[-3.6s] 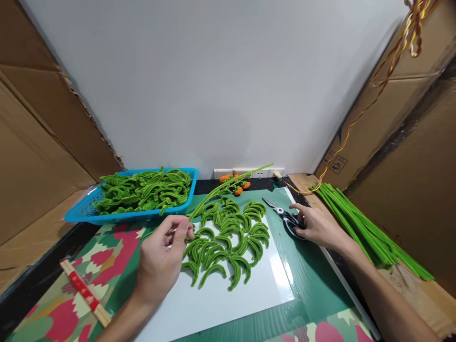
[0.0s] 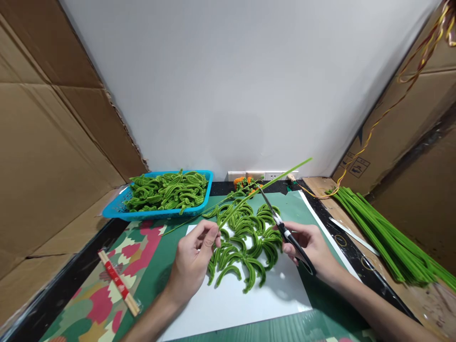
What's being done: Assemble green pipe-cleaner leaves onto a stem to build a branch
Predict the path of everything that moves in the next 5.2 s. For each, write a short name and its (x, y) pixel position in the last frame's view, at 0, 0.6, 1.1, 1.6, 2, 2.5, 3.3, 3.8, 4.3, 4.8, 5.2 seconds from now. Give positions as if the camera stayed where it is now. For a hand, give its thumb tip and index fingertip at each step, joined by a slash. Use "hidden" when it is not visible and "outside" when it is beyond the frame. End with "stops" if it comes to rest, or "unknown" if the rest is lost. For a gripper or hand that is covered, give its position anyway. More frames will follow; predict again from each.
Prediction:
black and white scissors: (284, 231) (284, 230) (286, 226) (275, 243) (276, 245) (311, 229) (272, 283) (271, 301) (317, 236) (307, 220) (306, 220)
green pipe cleaner: (260, 188) (258, 191) (261, 188) (262, 202) (241, 190) (278, 218) (263, 262) (259, 279) (272, 253) (276, 245) (273, 249)
left hand: (217, 229)/(219, 238) (203, 222)/(213, 220) (193, 216)/(207, 212) (217, 228)/(223, 228) (217, 227)/(223, 235) (255, 256)/(254, 270) (249, 252)/(264, 281) (258, 278)/(236, 302) (250, 262)/(274, 280) (255, 259)/(276, 284) (270, 289)/(278, 318)
right hand: (281, 248)/(272, 233) (277, 249)/(272, 232) (277, 246)/(276, 229) (272, 259)/(268, 238) (274, 261)/(270, 232) (277, 242)/(297, 228) (284, 256)/(260, 262) (281, 270)/(264, 269) (279, 252)/(286, 236) (281, 236)/(287, 227) (277, 238)/(288, 226)

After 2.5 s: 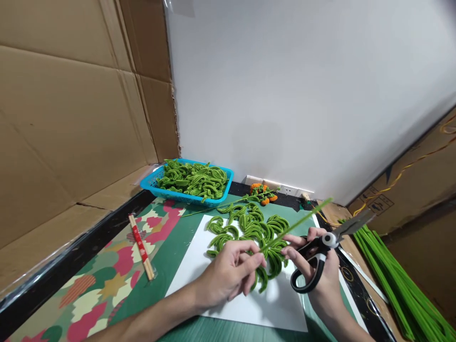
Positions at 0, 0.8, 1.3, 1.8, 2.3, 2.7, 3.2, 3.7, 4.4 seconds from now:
black and white scissors: (325, 245) (278, 283) (274, 300) (332, 252) (322, 235) (320, 235) (323, 241) (318, 243) (311, 243)
green pipe cleaner: (294, 226) (272, 262) (267, 276) (284, 255) (287, 251) (283, 253) (283, 268) (286, 284) (284, 287)
left hand: (268, 253)/(262, 267) (262, 249)/(270, 279) (269, 273)/(243, 289) (264, 257)/(281, 281) (266, 257)/(280, 287) (277, 287)/(277, 318) (284, 290)/(299, 331) (294, 312)/outside (296, 328)/outside
right hand: (290, 247)/(309, 240) (292, 263)/(270, 261) (288, 274)/(272, 269) (291, 257)/(301, 244) (294, 243)/(299, 237) (290, 244)/(301, 236) (294, 239)/(304, 236) (293, 239)/(301, 238) (285, 242)/(296, 240)

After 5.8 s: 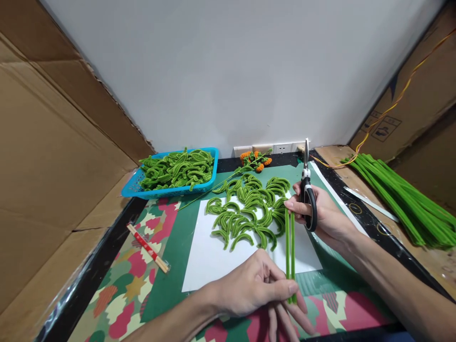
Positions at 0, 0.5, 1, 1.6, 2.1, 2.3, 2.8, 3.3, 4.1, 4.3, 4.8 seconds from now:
black and white scissors: (306, 183) (305, 183) (304, 189) (289, 203) (289, 204) (289, 204) (291, 203) stops
green pipe cleaner: (288, 251) (290, 254) (263, 235) (258, 237) (269, 241) (270, 240) (272, 239) (269, 236) (270, 234) (270, 235) (279, 240)
left hand: (303, 283)/(309, 323) (306, 288)/(316, 331) (282, 271)/(297, 305) (263, 271)/(273, 313) (276, 277)/(277, 329) (276, 273)/(281, 324) (272, 267)/(275, 310) (267, 258)/(260, 300) (270, 262)/(268, 306) (269, 261)/(268, 307) (284, 276)/(284, 320)
right hand: (286, 211)/(298, 194) (283, 211)/(291, 195) (288, 209)/(290, 189) (278, 219)/(277, 200) (281, 219)/(279, 197) (278, 220)/(280, 199) (281, 217)/(282, 196) (287, 211)/(286, 190) (286, 213)/(285, 190) (286, 213)/(286, 190) (285, 220)/(284, 201)

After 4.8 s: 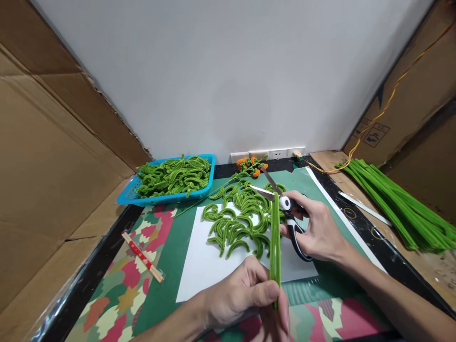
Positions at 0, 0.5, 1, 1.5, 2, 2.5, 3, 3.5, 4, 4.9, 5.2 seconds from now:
black and white scissors: (289, 209) (285, 212) (286, 214) (288, 220) (292, 220) (298, 216) (309, 182) (314, 184) (312, 181) (304, 180) (311, 185)
green pipe cleaner: (274, 247) (274, 246) (273, 255) (274, 264) (272, 262) (267, 259) (280, 253) (281, 246) (280, 242) (259, 222) (263, 219)
short green pipe cleaner: hidden hidden hidden hidden hidden (280, 254) (286, 253) (286, 254) (287, 254) (288, 280) (288, 280)
left hand: (277, 284)/(279, 330) (283, 279)/(288, 323) (282, 295)/outside (286, 312)/outside (274, 306)/outside (276, 296)/(296, 338) (290, 291)/(302, 323) (288, 281)/(280, 311) (287, 272)/(274, 300) (260, 241)/(256, 272) (259, 243)/(254, 272)
right hand: (280, 227)/(279, 207) (280, 226)/(279, 210) (283, 226)/(283, 215) (290, 239)/(294, 227) (295, 238)/(296, 227) (299, 231)/(303, 221) (304, 193)/(302, 179) (313, 195)/(309, 180) (316, 191)/(311, 181) (310, 190)/(306, 179) (318, 192)/(314, 182)

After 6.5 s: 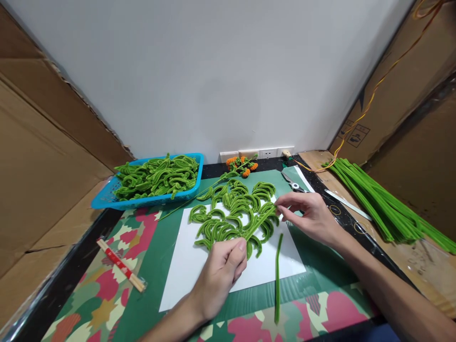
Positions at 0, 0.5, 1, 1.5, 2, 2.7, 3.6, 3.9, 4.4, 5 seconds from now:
green pipe cleaner: (260, 221) (229, 251) (215, 262) (222, 252) (220, 250) (254, 215) (260, 235) (257, 240) (258, 244) (254, 241)
left hand: (247, 239)/(236, 273) (252, 237)/(247, 231) (253, 240)/(250, 247) (256, 246)/(252, 258) (252, 238)/(249, 248) (234, 222)/(240, 231) (249, 240)/(249, 247) (251, 243)/(252, 248) (256, 250)/(256, 253) (249, 243)/(252, 257)
right hand: (279, 208)/(274, 209) (270, 228)/(262, 226) (261, 239)/(256, 243) (263, 247)/(264, 259) (256, 239)/(258, 249) (281, 205)/(281, 208) (261, 226)/(265, 238) (267, 237)/(263, 243) (269, 246)/(264, 255) (265, 242)/(247, 232)

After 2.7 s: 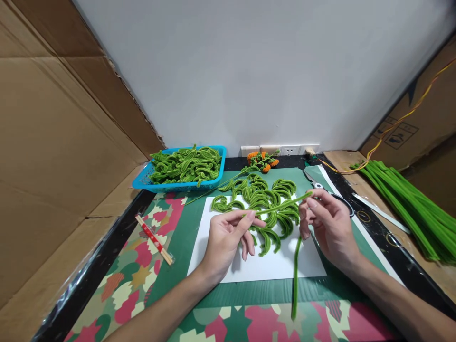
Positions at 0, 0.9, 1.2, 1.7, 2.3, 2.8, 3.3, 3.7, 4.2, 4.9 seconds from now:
green pipe cleaner: (276, 207) (281, 227) (277, 232) (277, 236) (275, 232) (269, 227) stops
left hand: (256, 211)/(260, 221) (270, 231)/(269, 237) (271, 234)/(271, 239) (276, 241)/(275, 244) (270, 233)/(271, 247) (260, 220)/(258, 232) (261, 220)/(258, 234) (260, 218)/(258, 232) (258, 218)/(256, 232) (255, 214)/(253, 233)
right hand: (306, 200)/(306, 203) (282, 219)/(284, 231) (287, 230)/(282, 235) (287, 240)/(282, 248) (286, 235)/(268, 223) (279, 238)/(280, 240) (288, 235)/(282, 239) (282, 241)/(280, 240) (288, 234)/(283, 238) (284, 238)/(282, 241)

